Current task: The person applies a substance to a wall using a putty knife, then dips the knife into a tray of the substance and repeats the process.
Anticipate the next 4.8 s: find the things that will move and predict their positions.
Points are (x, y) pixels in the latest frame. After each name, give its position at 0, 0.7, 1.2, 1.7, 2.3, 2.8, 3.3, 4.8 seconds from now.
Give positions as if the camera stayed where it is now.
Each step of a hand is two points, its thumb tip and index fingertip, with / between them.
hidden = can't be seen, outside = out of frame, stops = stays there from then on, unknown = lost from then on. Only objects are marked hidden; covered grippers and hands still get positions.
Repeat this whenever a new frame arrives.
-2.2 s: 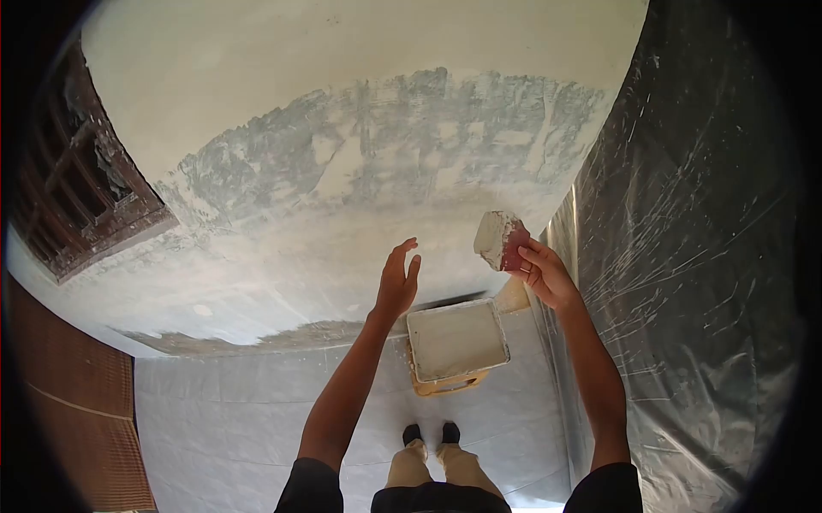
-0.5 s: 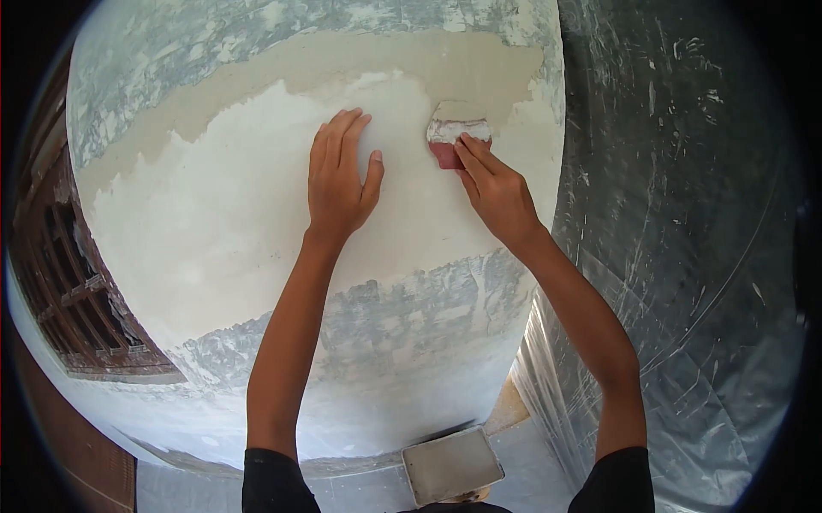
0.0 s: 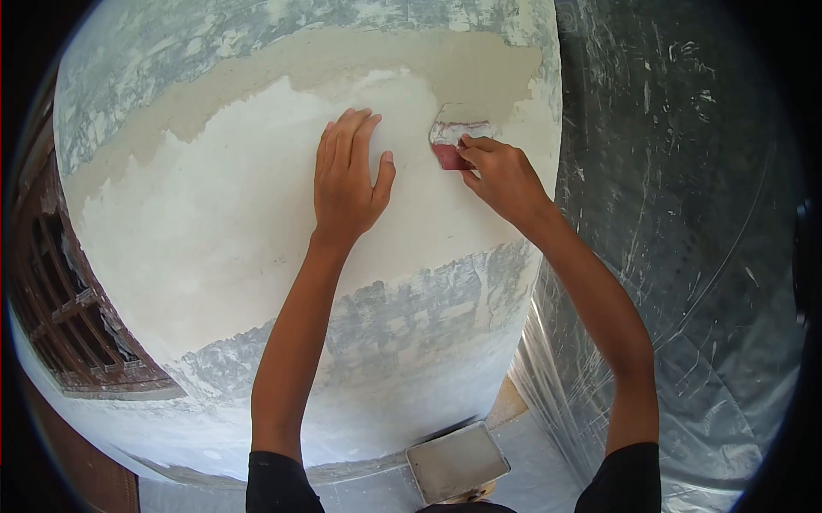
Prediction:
red plastic putty knife: (459, 139) (465, 172) (502, 141) (493, 102) (532, 104) (538, 112) (535, 116) (554, 109)
right hand: (468, 170)/(467, 154) (486, 201)/(480, 196) (507, 157)/(508, 137) (508, 97)/(513, 82) (547, 101)/(550, 92) (544, 109)/(546, 102) (542, 113)/(546, 103) (565, 110)/(568, 100)

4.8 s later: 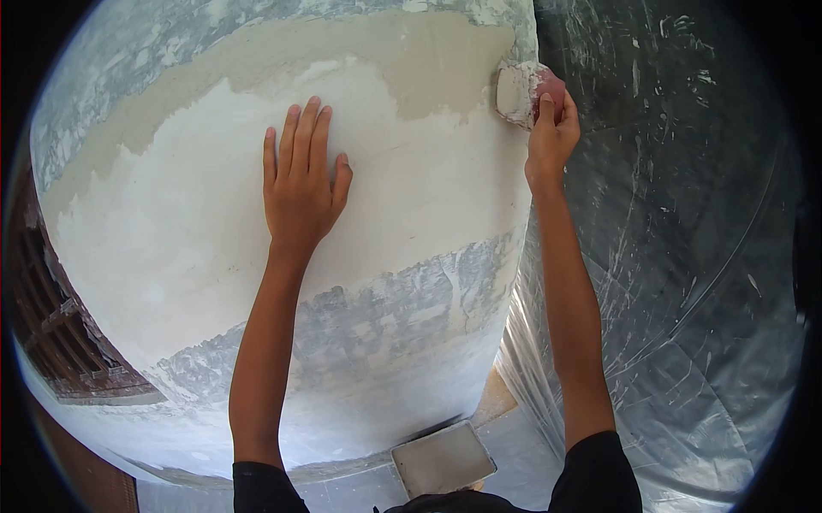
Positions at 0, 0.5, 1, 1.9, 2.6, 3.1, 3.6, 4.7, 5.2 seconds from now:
red plastic putty knife: (529, 94) (529, 91) (489, 93) (440, 95) (521, 84) (502, 93) (472, 102) (508, 94) (512, 156)
right hand: (541, 94)/(546, 84) (537, 88)/(544, 80) (510, 91)/(515, 78) (453, 91)/(462, 67) (538, 82)/(544, 75) (522, 94)/(527, 81) (486, 98)/(497, 82) (526, 92)/(530, 81) (534, 157)/(536, 147)

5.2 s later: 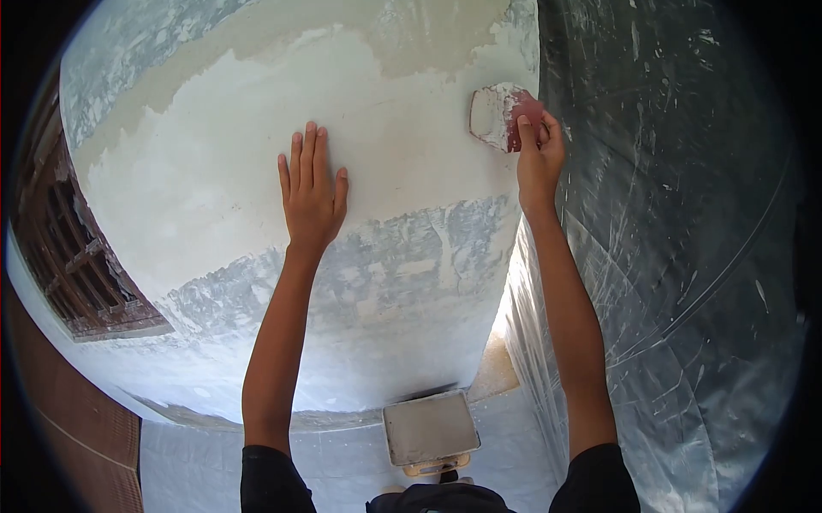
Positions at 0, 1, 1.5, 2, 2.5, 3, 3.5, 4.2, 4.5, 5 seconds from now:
red plastic putty knife: (505, 117) (424, 433) (435, 444) (430, 445) (428, 451) (431, 450) (424, 450) (435, 446) (421, 430) (412, 316)
left hand: (335, 168)/(323, 130) (367, 443)/(361, 431) (388, 464)/(381, 456) unknown
right hand: (526, 118)/(533, 109) (427, 430)/(431, 423) (438, 441)/(440, 435) (436, 444)/(432, 438) (435, 448)/(428, 445) (436, 446)/(431, 444) (427, 445)/(423, 443) (431, 440)/(430, 437) (422, 422)/(418, 421) (429, 321)/(420, 307)

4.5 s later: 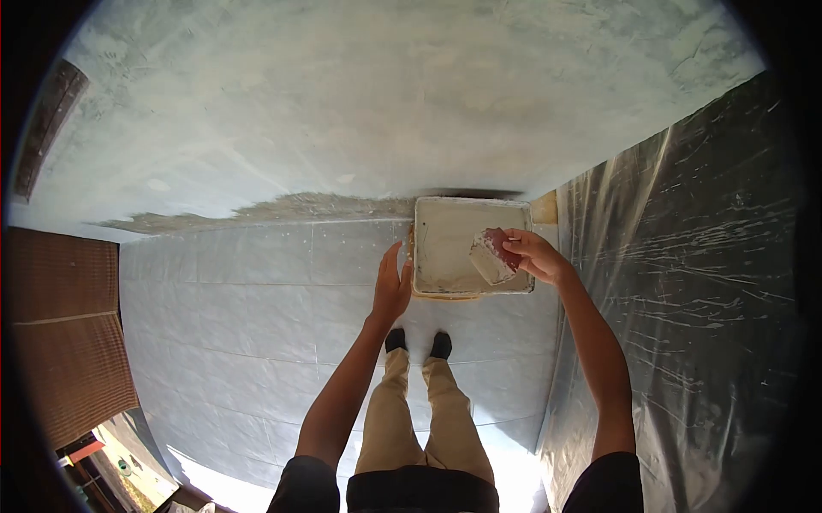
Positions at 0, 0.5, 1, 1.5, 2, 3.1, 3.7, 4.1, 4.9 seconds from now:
red plastic putty knife: (496, 255) (727, 58) hidden hidden hidden hidden hidden hidden hidden
left hand: (409, 263)/(399, 241) outside unknown

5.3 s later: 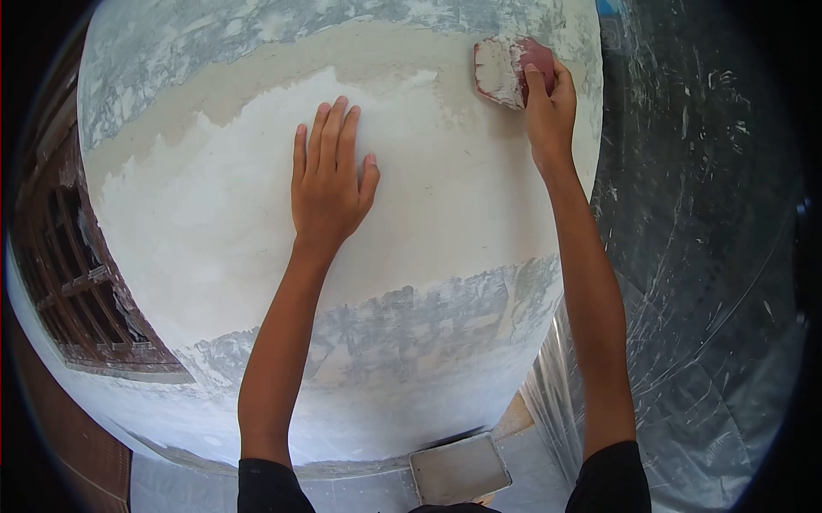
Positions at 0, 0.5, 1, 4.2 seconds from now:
red plastic putty knife: (512, 72) (482, 77) (535, 74) (506, 66)
right hand: (528, 65)/(536, 59) (508, 68)/(515, 57) (537, 68)/(542, 61) (510, 60)/(517, 49)

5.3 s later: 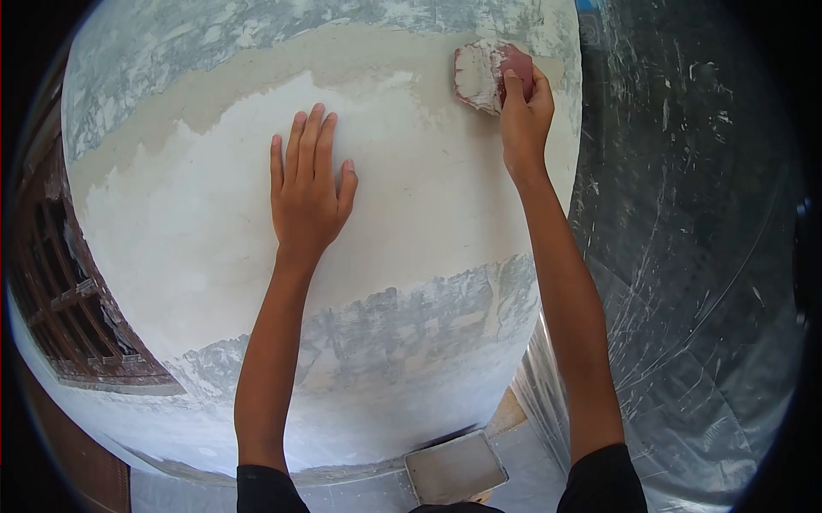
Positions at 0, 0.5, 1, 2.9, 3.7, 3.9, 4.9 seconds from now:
red plastic putty knife: (492, 76) (513, 83) (486, 92) (535, 88) (460, 71) (506, 67) (502, 112)
right hand: (506, 73)/(512, 63) (519, 78)/(524, 71) (515, 84)/(517, 72) (541, 83)/(551, 77) (481, 61)/(489, 48) (516, 62)/(524, 54) (525, 105)/(528, 93)

